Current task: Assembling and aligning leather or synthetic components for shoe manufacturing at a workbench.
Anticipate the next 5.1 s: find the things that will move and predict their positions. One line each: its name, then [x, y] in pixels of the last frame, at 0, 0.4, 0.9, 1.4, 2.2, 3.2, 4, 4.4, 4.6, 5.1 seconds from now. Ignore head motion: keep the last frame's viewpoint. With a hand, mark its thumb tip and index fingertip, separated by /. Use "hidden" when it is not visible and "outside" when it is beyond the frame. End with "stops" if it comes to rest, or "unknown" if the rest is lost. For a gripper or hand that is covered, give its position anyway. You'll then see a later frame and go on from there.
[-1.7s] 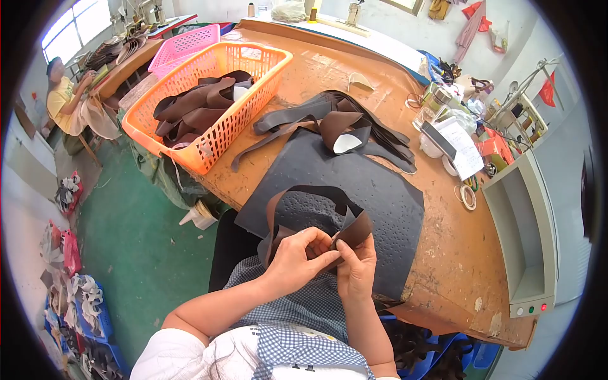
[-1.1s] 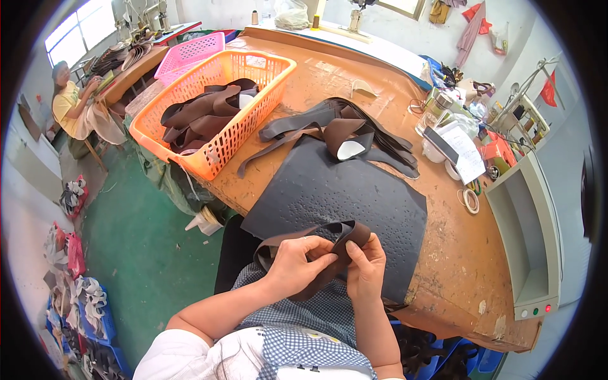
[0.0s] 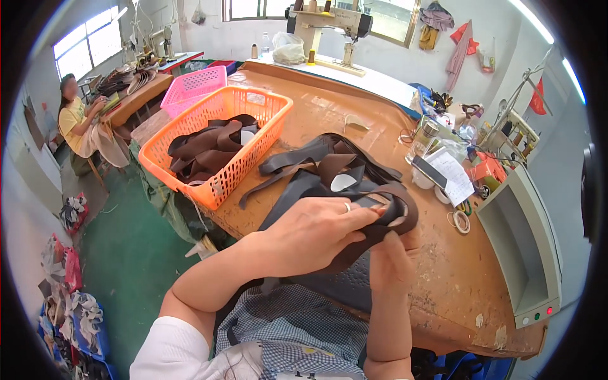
brown leather shoe upper loop with grey lining: [375, 233] [334, 242] [319, 229] [320, 235] [315, 235] [316, 241] [309, 241] [306, 233] [295, 224] [260, 202]
left hand: [355, 240]/[377, 209] [342, 253]/[339, 259] [332, 245]/[329, 248] [323, 274]/[320, 264] [316, 272]/[318, 264] [316, 272]/[320, 262] [320, 273]/[324, 264] [317, 262]/[320, 257] [303, 249]/[305, 243] [266, 222]/[261, 206]
right hand: [386, 234]/[393, 208] [340, 270]/[345, 258] [328, 275]/[331, 260] [329, 265]/[334, 252] [326, 267]/[330, 258] [346, 261]/[352, 256] [336, 260]/[334, 258] [334, 250]/[332, 248] [317, 233]/[316, 230] [273, 200]/[276, 201]

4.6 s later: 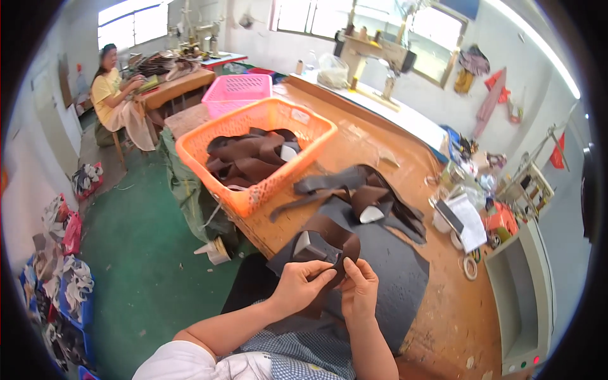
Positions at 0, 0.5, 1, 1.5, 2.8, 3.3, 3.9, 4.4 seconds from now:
brown leather shoe upper loop with grey lining: [328, 249] [299, 222] [308, 224] [334, 243] [338, 259] [344, 262] [357, 273] [366, 275]
left hand: [330, 274]/[332, 268] [302, 242]/[299, 226] [307, 245]/[306, 233] [337, 271]/[339, 260] [344, 293]/[343, 290] [333, 301]/[335, 293] [356, 313]/[369, 303] [356, 314]/[357, 314]
right hand: [347, 261]/[347, 258] [313, 223]/[315, 225] [319, 229]/[320, 227] [357, 256]/[359, 253] [373, 254]/[380, 247] [399, 241]/[397, 239] [355, 310]/[364, 285] [366, 319]/[377, 298]

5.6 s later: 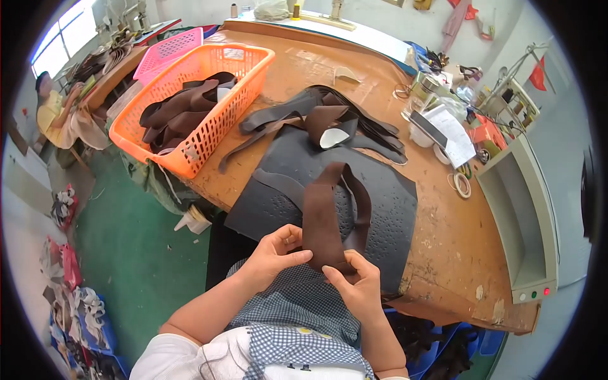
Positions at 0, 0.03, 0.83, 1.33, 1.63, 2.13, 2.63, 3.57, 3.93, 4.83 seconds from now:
brown leather shoe upper loop with grey lining: [330, 220] [331, 220] [292, 217] [290, 218] [288, 217] [285, 218] [279, 218] [280, 214] stops
left hand: [306, 251]/[310, 238] [308, 252]/[312, 240] [293, 242]/[298, 227] [298, 241]/[310, 231] [291, 250]/[300, 229] [281, 244]/[288, 239] [288, 263]/[290, 245] [284, 244]/[286, 236] [280, 239]/[280, 229] [274, 234]/[272, 228]
right hand: [325, 272]/[328, 261] [325, 272]/[328, 262] [306, 270]/[307, 258] [307, 268]/[330, 241] [305, 271]/[329, 238] [295, 273]/[305, 256] [292, 277]/[298, 266] [299, 261]/[313, 238] [293, 254]/[303, 238] [297, 257]/[302, 251]

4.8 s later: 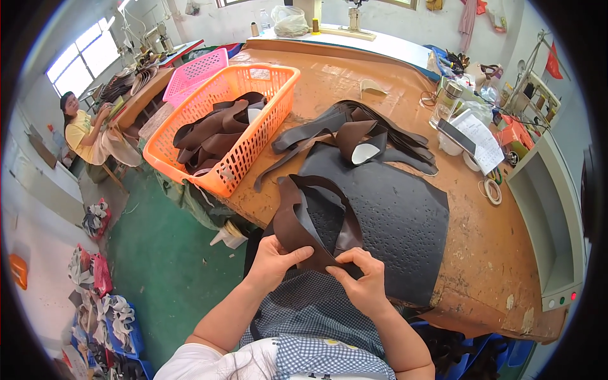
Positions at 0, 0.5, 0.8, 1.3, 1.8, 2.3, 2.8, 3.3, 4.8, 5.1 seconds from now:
brown leather shoe upper loop with grey lining: [312, 228] [322, 229] [323, 234] [323, 233] [335, 256] [333, 258] [335, 262] [334, 261] [320, 259] [318, 260]
left hand: [309, 248]/[308, 242] [320, 260]/[323, 252] [312, 248]/[312, 241] [316, 247]/[313, 241] [323, 259]/[324, 247] [318, 252]/[316, 247] [319, 249]/[319, 245] [319, 249]/[318, 245] [311, 250]/[307, 244] [306, 247]/[301, 241]
right hand: [331, 270]/[336, 264] [336, 265]/[339, 263] [337, 267]/[339, 266] [335, 270]/[339, 269] [339, 279]/[339, 265] [338, 280]/[336, 265] [333, 275]/[336, 260] [334, 273]/[336, 258] [324, 268]/[328, 272] [324, 269]/[328, 273]

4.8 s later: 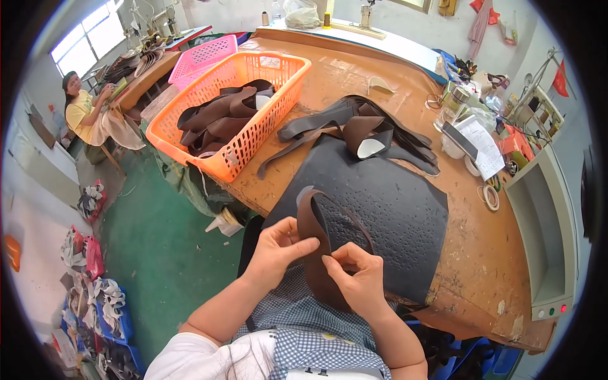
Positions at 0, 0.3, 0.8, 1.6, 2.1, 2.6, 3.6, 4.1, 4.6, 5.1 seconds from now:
brown leather shoe upper loop with grey lining: [323, 249] [320, 250] [322, 256] [326, 259] [321, 255] [336, 274] [375, 230] [391, 246] [399, 275] [395, 280]
left hand: [314, 239]/[310, 233] [309, 236]/[304, 230] [317, 244]/[314, 237] [323, 242]/[312, 242] [311, 225]/[312, 222] [325, 262]/[331, 243] [374, 199]/[375, 193] [341, 271]/[352, 259] [345, 277]/[355, 269] [340, 283]/[351, 277]
right hand: [326, 258]/[329, 262] [326, 260]/[329, 264] [328, 252]/[330, 257] [334, 252]/[336, 255] [350, 276]/[346, 276] [376, 254]/[373, 254] [424, 212]/[424, 199] [386, 277]/[385, 263] [371, 284]/[370, 268] [378, 280]/[380, 264]

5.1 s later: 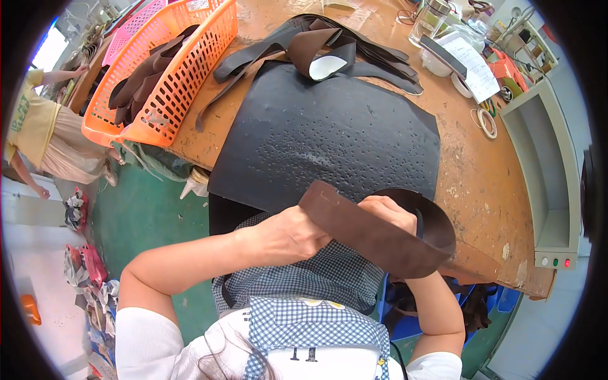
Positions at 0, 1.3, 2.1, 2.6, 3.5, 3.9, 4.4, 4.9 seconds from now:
brown leather shoe upper loop with grey lining: [382, 231] [383, 227] [333, 161] [317, 159] [355, 175] [312, 135] [275, 143] [279, 152]
left hand: [314, 240]/[326, 231] [307, 239]/[322, 230] [316, 220]/[317, 192] [299, 223]/[308, 195] [293, 213]/[299, 201] [291, 221]/[289, 213] [262, 205]/[265, 192] [279, 215]/[284, 203]
right hand: [359, 232]/[359, 213] [361, 232]/[359, 217] [356, 235]/[350, 216] [319, 241]/[320, 206] [372, 220]/[367, 212] [409, 203]/[432, 186] [289, 227]/[295, 210] [299, 218]/[305, 209]

